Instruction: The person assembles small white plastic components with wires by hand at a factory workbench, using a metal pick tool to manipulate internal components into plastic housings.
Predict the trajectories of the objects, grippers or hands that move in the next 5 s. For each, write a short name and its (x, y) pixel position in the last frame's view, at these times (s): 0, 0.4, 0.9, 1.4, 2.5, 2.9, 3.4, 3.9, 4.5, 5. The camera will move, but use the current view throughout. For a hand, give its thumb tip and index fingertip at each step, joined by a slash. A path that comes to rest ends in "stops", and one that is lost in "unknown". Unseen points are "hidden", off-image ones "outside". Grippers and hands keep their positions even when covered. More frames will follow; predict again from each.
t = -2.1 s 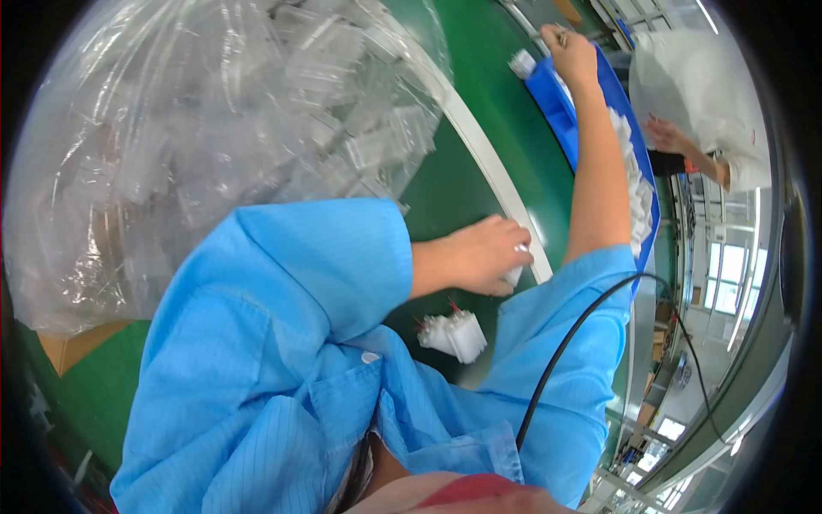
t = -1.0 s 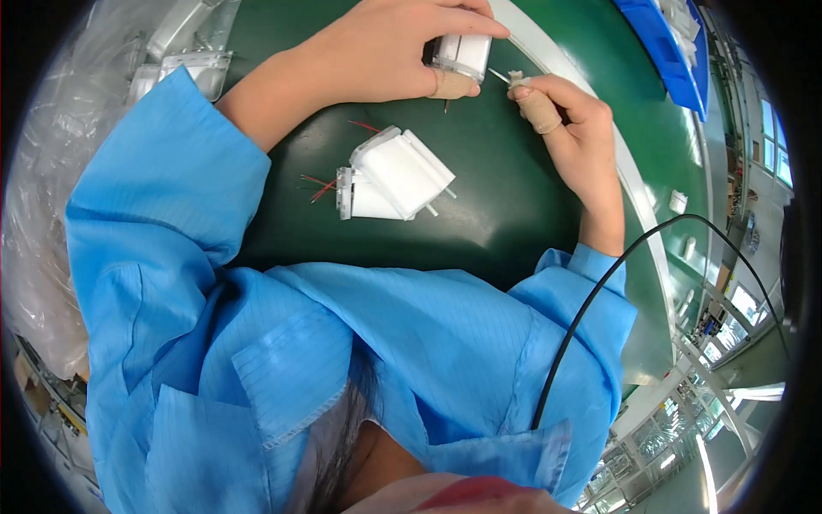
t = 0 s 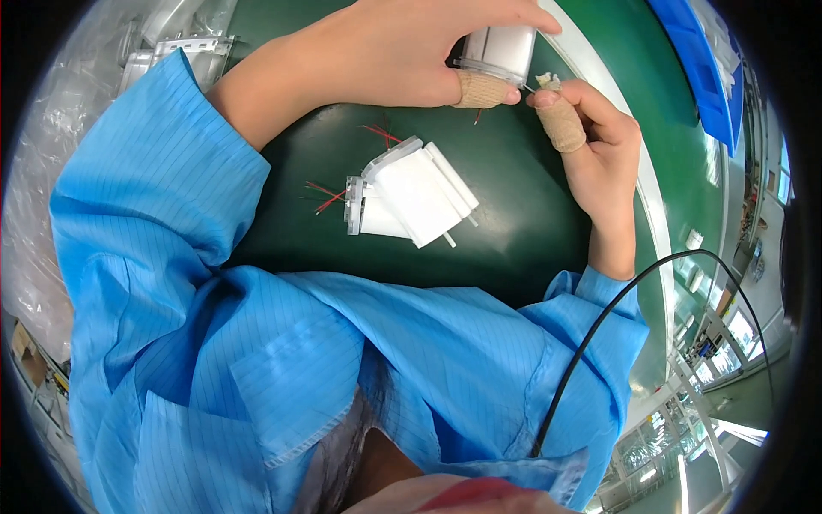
tape-wrapped metal pick: (548, 86) (552, 86) (546, 84) (543, 86) (556, 92) (549, 89) (546, 88) (550, 88) (551, 85) (540, 100)
white wired component in clear housing: (500, 51) (493, 53) (492, 51) (507, 53) (517, 52) (512, 46) (519, 51) (524, 47) (512, 36) (495, 56)
left hand: (501, 93)/(543, 32) (501, 97)/(551, 38) (498, 95)/(547, 36) (513, 95)/(554, 52) (512, 99)/(556, 60) (503, 93)/(547, 55) (518, 96)/(558, 64) (535, 97)/(566, 63) (514, 74)/(544, 41) (510, 112)/(550, 68)
right hand: (528, 103)/(530, 96) (529, 106)/(534, 92) (525, 106)/(527, 88) (528, 103)/(534, 100) (534, 105)/(544, 104) (528, 103)/(539, 100) (532, 99)/(539, 106) (546, 82)/(538, 115) (541, 96)/(549, 97) (517, 115)/(521, 116)

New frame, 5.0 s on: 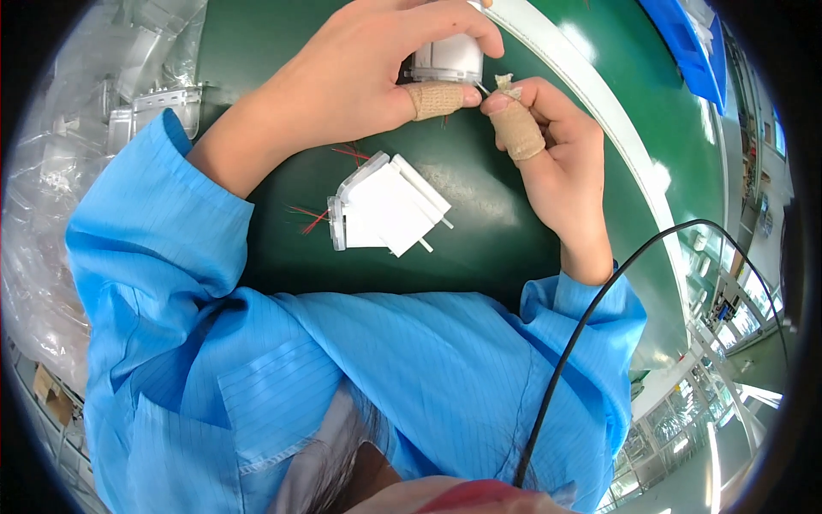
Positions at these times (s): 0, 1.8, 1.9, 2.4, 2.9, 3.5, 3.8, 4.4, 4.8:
tape-wrapped metal pick: (505, 89) (561, 162) stops
white wired component in clear housing: (448, 55) (450, 70) (460, 88) (448, 61) (467, 72) (498, 61) (481, 58) outside (685, 151)
left hand: (473, 106)/(503, 57) (439, 110)/(474, 30) (456, 135)/(521, 68) (431, 99)/(480, 36) (447, 114)/(497, 51) (486, 90)/(564, 42) (479, 62)/outside (439, 2)/outside outside
right hand: (485, 107)/(490, 107) (464, 105)/(465, 17) (467, 114)/(471, 29) (463, 103)/(463, 20) (468, 106)/(475, 25) (514, 53)/(496, 23) (487, 74)/(525, 13) (593, 9)/outside (425, 176)/(450, 144)

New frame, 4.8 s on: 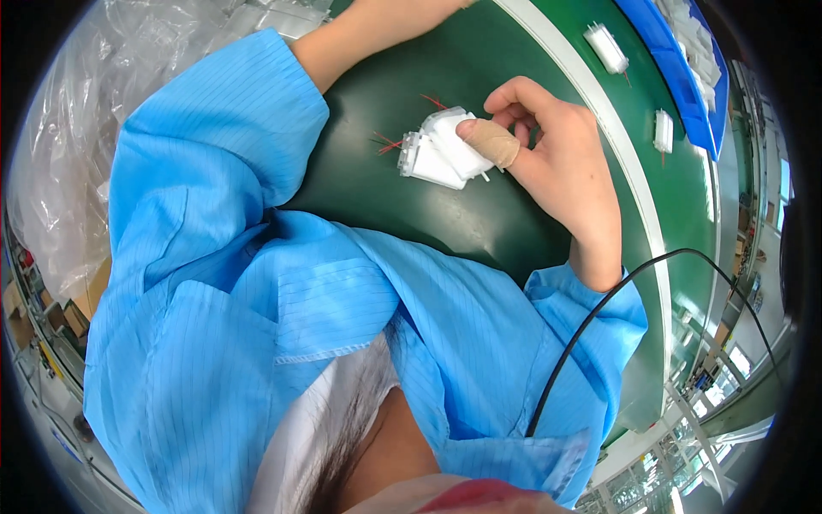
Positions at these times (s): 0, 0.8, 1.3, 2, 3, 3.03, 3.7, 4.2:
white component with red wires: (462, 139) (560, 31) (592, 24) (621, 26) (591, 27) (590, 26) (568, 73) (529, 13)
clear plastic housing: hidden hidden outside outside (521, 18) (520, 19) (568, 69) (533, 15)
left hand: outside outside outside (528, 8)/(515, 3) (539, 39)/(539, 27) (539, 40)/(539, 27) (549, 139)/(602, 18) (553, 34)/(546, 9)
right hand: (476, 130)/(497, 116) (570, 16)/(532, 0) (593, 12)/outside (608, 10)/(599, 3) (566, 18)/(574, 15) (567, 17)/(574, 15) (609, 46)/(538, 15) (585, 171)/(588, 166)

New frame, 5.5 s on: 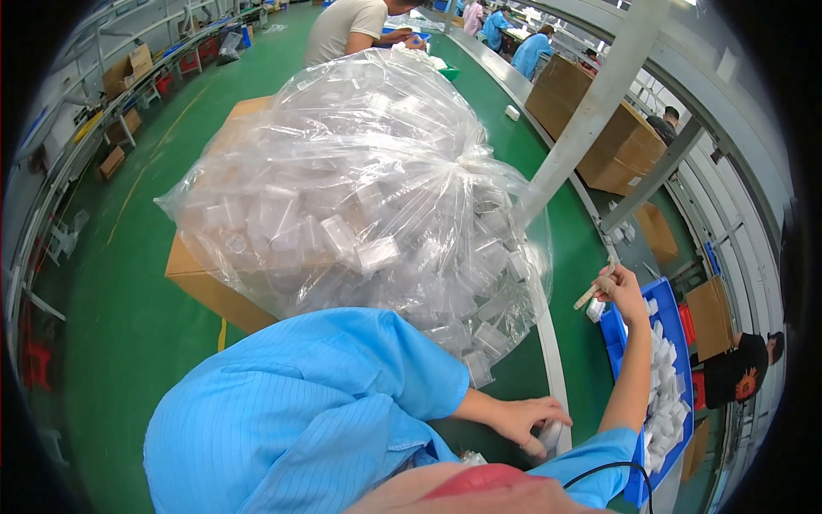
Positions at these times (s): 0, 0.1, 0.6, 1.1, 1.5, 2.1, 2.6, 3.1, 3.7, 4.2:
tape-wrapped metal pick: (595, 289) (604, 308) (563, 426) (551, 432) (557, 435) (545, 447) (554, 444) (555, 445) (543, 457) (535, 457)
white component with red wires: (550, 434) (552, 430) (564, 407) (558, 412) (559, 410) (551, 413) (547, 420) (543, 426) (540, 429) (535, 429)
clear plastic housing: (550, 434) (552, 430) (564, 406) (558, 410) (559, 409) (551, 412) (548, 419) (543, 425) (540, 427) (536, 427)
left hand: (536, 457)/(570, 423) (539, 454)/(572, 420) (562, 419)/(575, 403) (555, 432)/(577, 401) (549, 429)/(573, 410) (545, 434)/(569, 406) (533, 442)/(562, 413) (530, 447)/(556, 419) (523, 449)/(559, 424) (517, 449)/(554, 426)
right hand: (598, 283)/(601, 278) (609, 299)/(608, 295) (563, 421)/(565, 408) (555, 418)/(569, 402) (564, 424)/(564, 410) (553, 432)/(547, 420) (557, 436)/(557, 421) (555, 444)/(553, 434) (549, 466)/(548, 466) (541, 469)/(542, 468)

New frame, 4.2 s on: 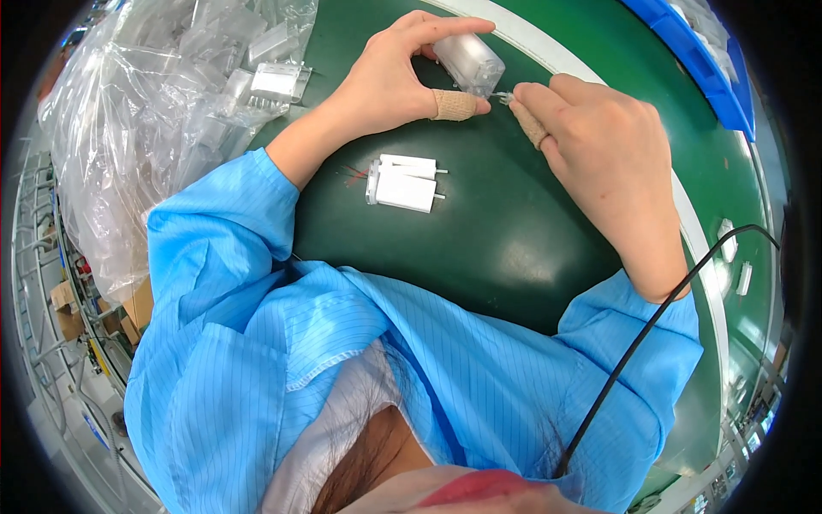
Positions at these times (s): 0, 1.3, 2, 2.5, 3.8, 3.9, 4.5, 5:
tape-wrapped metal pick: (509, 100) (507, 170) stops
white component with red wires: (469, 62) (454, 52) (459, 56) (463, 66) (480, 77) (480, 76) (469, 84) (462, 93)
clear plastic housing: (466, 59) (449, 55) (448, 58) (451, 67) (478, 72) (478, 71) (470, 79) (463, 88)
left hand: (478, 112)/(495, 35) (473, 95)/(490, 38) (479, 84)/(467, 43) (478, 103)/(478, 46) (481, 129)/(479, 33) (481, 129)/(479, 34) (476, 152)/(479, 38) (479, 155)/(471, 45)
right hand: (547, 116)/(548, 114) (493, 55)/(478, 7) (503, 68)/(495, 32) (504, 77)/(492, 43) (465, 109)/(468, 23) (463, 108)/(466, 23) (455, 138)/(458, 26) (456, 157)/(453, 34)

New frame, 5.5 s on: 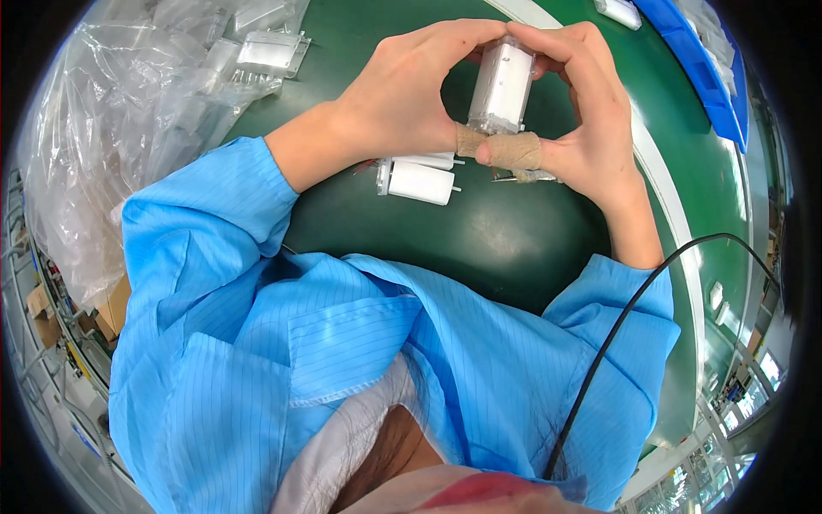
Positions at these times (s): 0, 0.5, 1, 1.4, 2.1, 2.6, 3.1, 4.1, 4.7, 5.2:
white component with red wires: (502, 86) (502, 90) (493, 84) (483, 70) (494, 41) (627, 11) (612, 31) (612, 31) (612, 31) hidden
white component with red wires: (419, 179) (419, 179) (419, 179) (419, 179) (419, 179) (419, 179) (401, 174) (538, 11) (549, 18) (573, 24)
clear plastic housing: (503, 81) (502, 86) (493, 80) (483, 66) (494, 36) (627, 11) (612, 31) (612, 31) (612, 31) hidden
left hand: (499, 146)/(510, 35) (492, 130)/(504, 44) (500, 125)/(501, 42) (498, 124)/(489, 29) (520, 110)/(498, 11) (458, 4)/outside outside (484, 30)/outside (494, 41)/outside (482, 64)/(500, 30)
right hand: (482, 152)/(503, 28) (474, 141)/(499, 32) (477, 123)/(498, 32) (491, 112)/(487, 26) (504, 79)/(506, 3) (584, 37)/(593, 4) (431, 174)/(407, 130) (548, 7)/outside (528, 21)/outside (561, 22)/(555, 5)

